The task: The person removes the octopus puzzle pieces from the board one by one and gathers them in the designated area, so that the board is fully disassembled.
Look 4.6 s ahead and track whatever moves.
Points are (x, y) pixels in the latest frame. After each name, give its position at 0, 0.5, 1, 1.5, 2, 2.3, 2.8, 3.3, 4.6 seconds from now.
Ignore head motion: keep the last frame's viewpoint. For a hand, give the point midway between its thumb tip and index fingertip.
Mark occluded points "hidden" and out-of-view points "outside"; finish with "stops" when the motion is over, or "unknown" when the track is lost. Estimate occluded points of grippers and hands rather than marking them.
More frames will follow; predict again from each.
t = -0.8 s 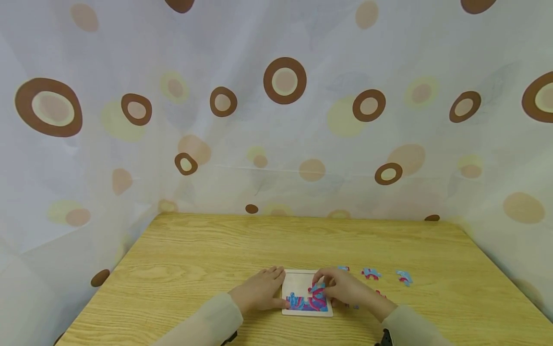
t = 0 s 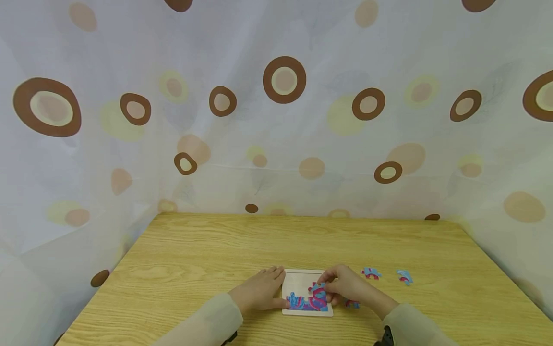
blue and red puzzle piece with curved stripe: (317, 290) (317, 290) (318, 290) (360, 280) (406, 298) (417, 304) stops
right hand: (325, 282) (325, 283) (325, 281) (365, 272) (409, 287) (418, 292) (420, 293) (403, 279) (304, 289)

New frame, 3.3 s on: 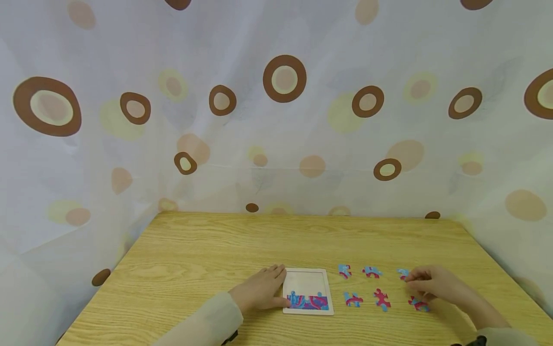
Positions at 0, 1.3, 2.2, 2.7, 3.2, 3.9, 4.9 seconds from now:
mostly blue corner puzzle piece: (295, 301) (295, 301) (294, 300) (294, 299) (294, 298) (333, 303) (361, 334)
right hand: (404, 278) (304, 288) (300, 291) (300, 286) (301, 285) (339, 290) (366, 321)

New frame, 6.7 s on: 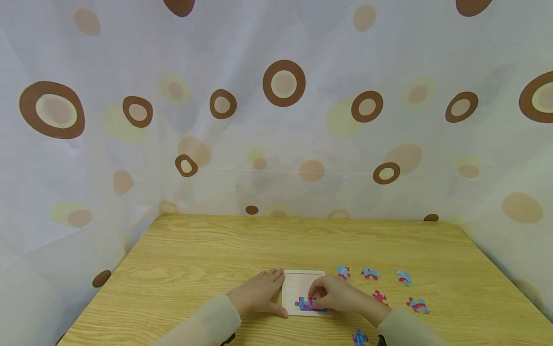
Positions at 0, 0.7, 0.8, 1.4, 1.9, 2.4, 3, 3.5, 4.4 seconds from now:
purple and blue edge puzzle piece: (307, 304) (307, 303) (307, 303) (308, 302) (323, 301) (365, 316) (395, 342) stops
right hand: (314, 297) (316, 294) (316, 293) (317, 293) (335, 292) (374, 305) (401, 328) unknown

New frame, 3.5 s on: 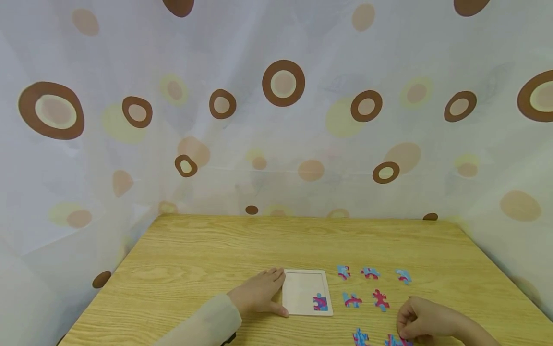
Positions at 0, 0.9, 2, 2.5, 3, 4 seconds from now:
magenta and blue corner puzzle piece: (321, 304) (321, 304) (320, 304) (320, 303) (320, 304) (399, 315)

